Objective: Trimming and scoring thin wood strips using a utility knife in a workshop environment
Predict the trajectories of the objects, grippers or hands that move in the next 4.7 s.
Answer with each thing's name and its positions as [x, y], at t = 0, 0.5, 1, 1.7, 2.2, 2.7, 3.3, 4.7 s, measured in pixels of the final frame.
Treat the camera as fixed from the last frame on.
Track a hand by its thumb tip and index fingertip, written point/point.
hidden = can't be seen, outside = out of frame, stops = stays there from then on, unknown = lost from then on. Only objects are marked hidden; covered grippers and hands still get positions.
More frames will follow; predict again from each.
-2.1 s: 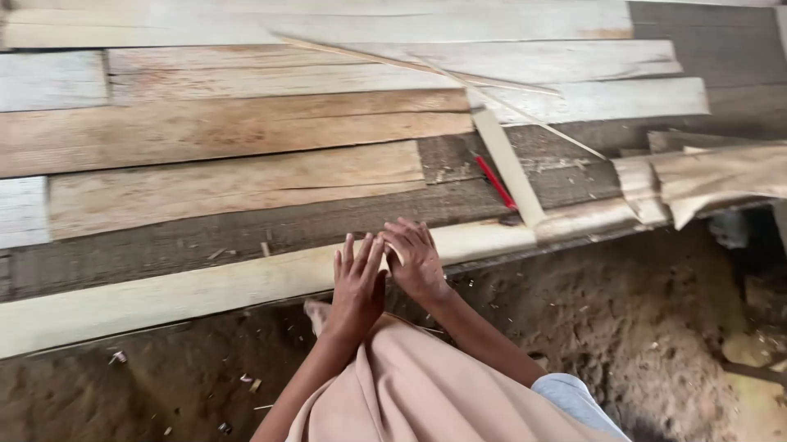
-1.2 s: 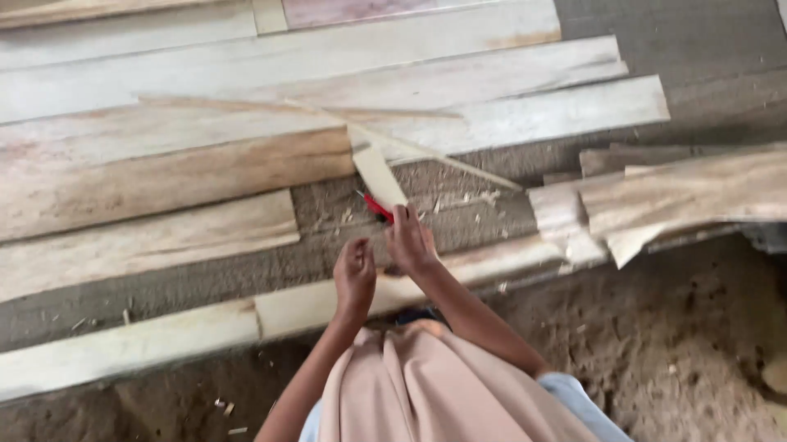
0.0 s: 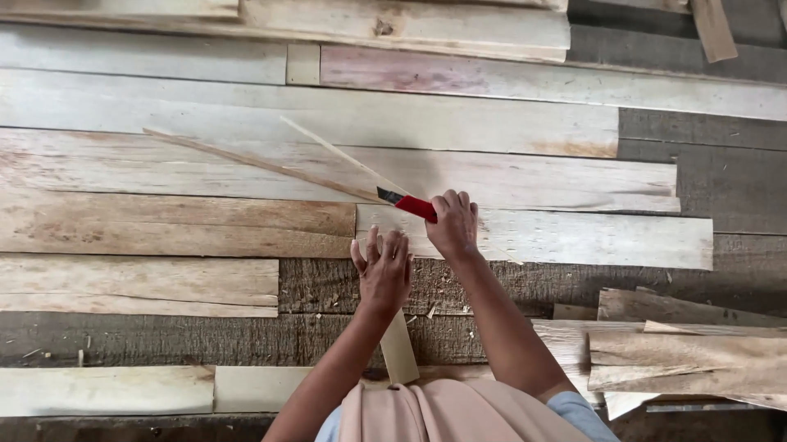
red utility knife: [414, 206] [379, 211] [381, 314] outside outside outside outside outside
short pale yellow wood slat: [390, 317] [367, 305] [361, 306] [659, 413] outside outside [713, 255] [713, 255]
bunch of long thin wood slivers: [363, 190] [366, 180] [361, 237] outside outside outside [767, 322] [767, 322]
long pinkish veneer strip: [566, 350] [566, 350] [566, 350] [566, 350] [566, 350] [566, 350] [566, 350] [669, 282]
tan veneer sheet: [701, 362] [701, 362] [701, 362] [701, 362] [701, 362] [701, 362] [701, 362] [753, 275]
orange-brown veneer sheet: hidden hidden hidden outside outside outside outside [780, 262]
left hand: [409, 255]/[405, 239] [387, 274]/[362, 260] [377, 276]/[347, 243] [528, 314]/[515, 277] [635, 333]/[626, 306] [622, 316]/[620, 300] [574, 298]/[580, 281] [626, 276]/[625, 240]
right hand: [430, 215]/[435, 205] [436, 220]/[436, 207] [408, 283]/[413, 270] [610, 318]/[615, 315] [660, 342]/[671, 342] [694, 295]/[698, 301] [703, 261]/[699, 264] [617, 363]/[617, 346]

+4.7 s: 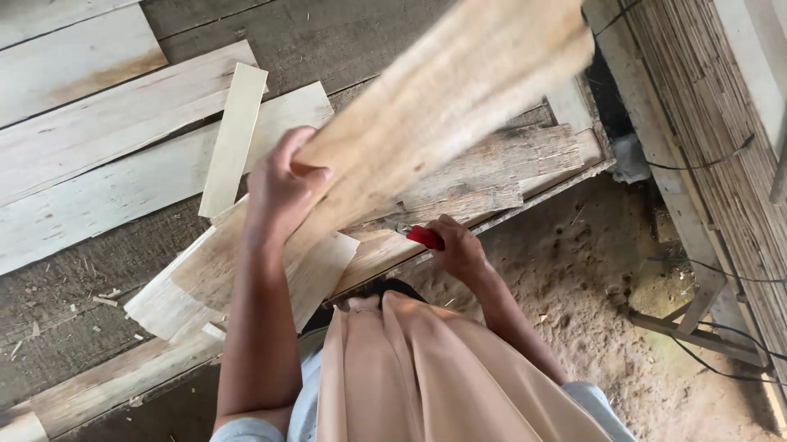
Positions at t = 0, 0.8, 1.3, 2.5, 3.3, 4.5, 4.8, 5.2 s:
red utility knife: [425, 237] [463, 222] [489, 220] [470, 149] [480, 183] [438, 94] [423, 57] [419, 112]
long pinkish veneer strip: [369, 166] [367, 189] [356, 206] [373, 103] [331, 119] stops
tan veneer sheet: [400, 129] [395, 154] [380, 184] [373, 87] [338, 95] [285, 107] [185, 62] [87, 38]
orange-brown veneer sheet: [492, 86] [511, 76] [530, 78] [509, 2] [439, 38] stops
grey weathered veneer sheet: [480, 172] [480, 172] [533, 158] [489, 82] [473, 55] stops
bunch of short veneer offcuts: [330, 264] [330, 264] [330, 264] [330, 264] [340, 280] outside stops
left hand: [331, 178]/[320, 136] [331, 206]/[320, 157] [330, 187]/[326, 165] [322, 151]/[313, 120] [350, 260]/[343, 240] [248, 199]/[233, 145] [184, 162]/[187, 123] [187, 151]/[150, 144]
right hand: [430, 247]/[425, 230] [438, 212]/[449, 218] [470, 209]/[475, 212] [449, 141]/[453, 140] [447, 202]/[463, 204] [400, 87]/[421, 92] [387, 54]/[397, 33] [385, 112]/[404, 117]

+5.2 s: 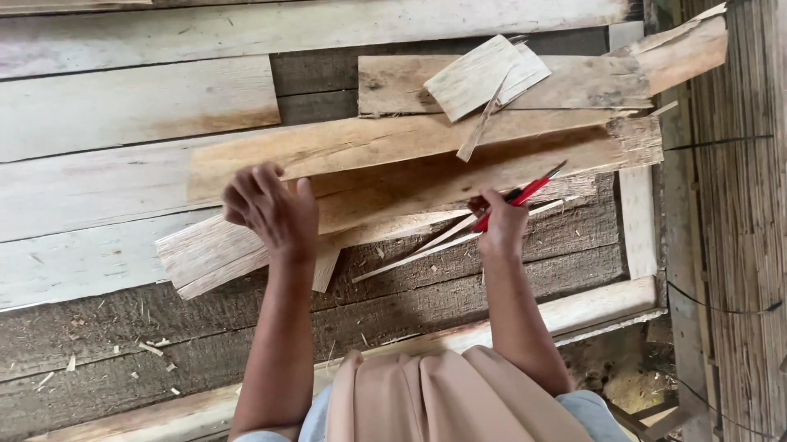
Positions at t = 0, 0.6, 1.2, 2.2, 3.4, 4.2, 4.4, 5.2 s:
red utility knife: [519, 198] [541, 153] [578, 148] [505, 256] [282, 291] [253, 263] [247, 267] [226, 280]
long pinkish veneer strip: [424, 190] [430, 182] [443, 163] [318, 242] [288, 317] [266, 290] [258, 294] [242, 308]
orange-brown veneer sheet: [480, 166] [484, 137] [474, 115] [416, 113] stops
left hand: [297, 181]/[277, 171] [364, 230]/[369, 171] [351, 202]/[373, 189] [317, 262]/[326, 244] [182, 362]/[200, 349] [162, 342]/[187, 332] [147, 347]/[166, 350] [143, 339]/[112, 317]
right hand: [487, 189]/[502, 197] [509, 140]/[517, 150] [559, 122]/[562, 130] [478, 253]/[489, 252] [281, 314]/[277, 292] [249, 286]/[246, 267] [245, 291]/[242, 272] [224, 304]/[223, 285]

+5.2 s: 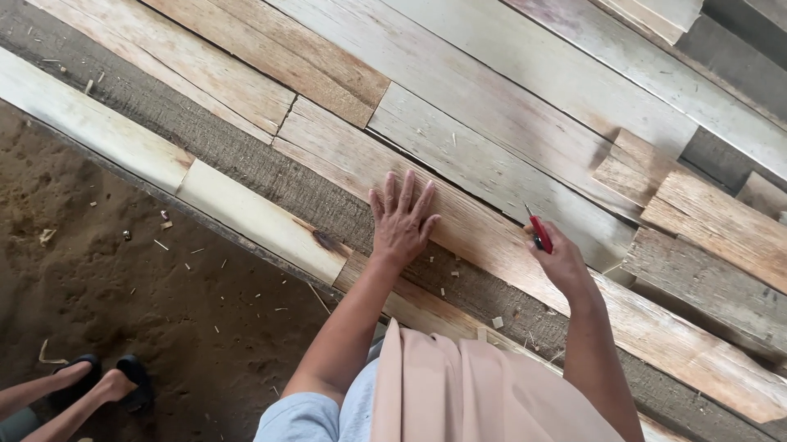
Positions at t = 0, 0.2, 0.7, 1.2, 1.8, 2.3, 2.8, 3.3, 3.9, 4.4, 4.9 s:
red utility knife: [540, 233] [538, 233] [538, 233] [532, 238] [632, 295] [622, 297] [675, 317] [730, 312] [677, 267] [689, 279] [759, 246]
short pale yellow wood slat: [619, 275] [619, 275] [619, 275] [619, 275] [619, 275] [619, 275] [619, 275] [619, 275] [619, 275] [664, 257] [707, 235]
long pinkish veneer strip: [516, 258] [518, 257] [513, 249] [487, 235] [476, 230] [478, 241] [484, 238] [482, 242] stops
grey weathered veneer sheet: [711, 289] [711, 289] [711, 289] [711, 289] [711, 289] [711, 289] [711, 289] outside outside stops
right hand: [524, 248]/[525, 232] [523, 246]/[525, 231] [523, 244]/[529, 227] [523, 248]/[534, 228] [620, 300]/[637, 294] [618, 313]/[629, 305] [663, 301]/[672, 308] [723, 291]/[728, 299] [628, 262]/[666, 280] [669, 262]/[677, 274] [740, 230]/[740, 244]

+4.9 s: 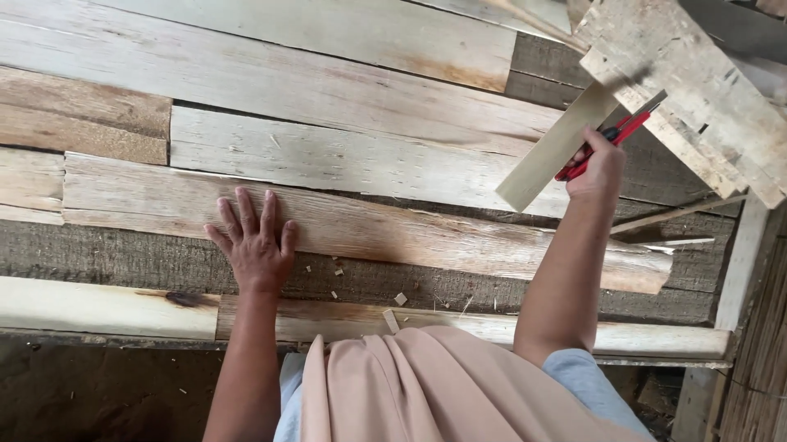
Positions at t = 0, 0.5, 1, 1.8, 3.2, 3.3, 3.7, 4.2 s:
red utility knife: [611, 135] [486, 179] [475, 207] [407, 198] [392, 197] [393, 198] [402, 200] [400, 199]
short pale yellow wood slat: [561, 145] [440, 176] [325, 88] stops
long pinkish veneer strip: [365, 233] [374, 230] [375, 246] [378, 247] [365, 242] [359, 242] [350, 243] [363, 244]
left hand: [293, 223]/[269, 193] [295, 220]/[270, 185] [303, 205]/[253, 183] [300, 205]/[247, 186] [305, 199]/[255, 177] [305, 199]/[254, 176] [300, 197]/[249, 177] [295, 199]/[242, 177]
right hand: [592, 125]/[595, 139] [474, 162]/[480, 166] [469, 213]/[476, 211] [411, 209]/[416, 202] [398, 206]/[401, 200] [399, 208]/[402, 199] stops

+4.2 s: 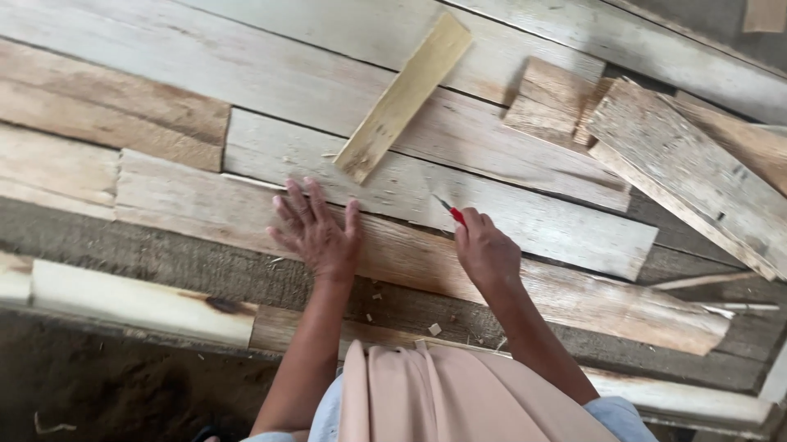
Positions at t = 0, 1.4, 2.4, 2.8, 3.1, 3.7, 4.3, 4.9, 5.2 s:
red utility knife: [457, 216] [415, 273] [486, 234] [488, 237] [428, 251] [452, 209] [292, 172] [253, 184] [240, 184]
long pinkish veneer strip: [416, 258] [410, 251] [414, 253] [419, 256] [428, 256] [461, 243] [459, 233] [462, 224] [464, 231]
left hand: [353, 205]/[306, 178] [349, 201]/[313, 175] [351, 203]/[313, 177] [355, 203]/[315, 178] [349, 202]/[314, 177] [359, 211]/[350, 183] [358, 202]/[354, 177] [389, 203]/[390, 172] [391, 201]/[387, 173]
right hand: [459, 228]/[463, 220] [427, 281]/[421, 257] [481, 253]/[489, 244] [483, 252]/[495, 235] [422, 265]/[427, 241] [438, 228]/[453, 208] [296, 181]/[306, 167] [259, 191]/[264, 180] [252, 196]/[254, 177]

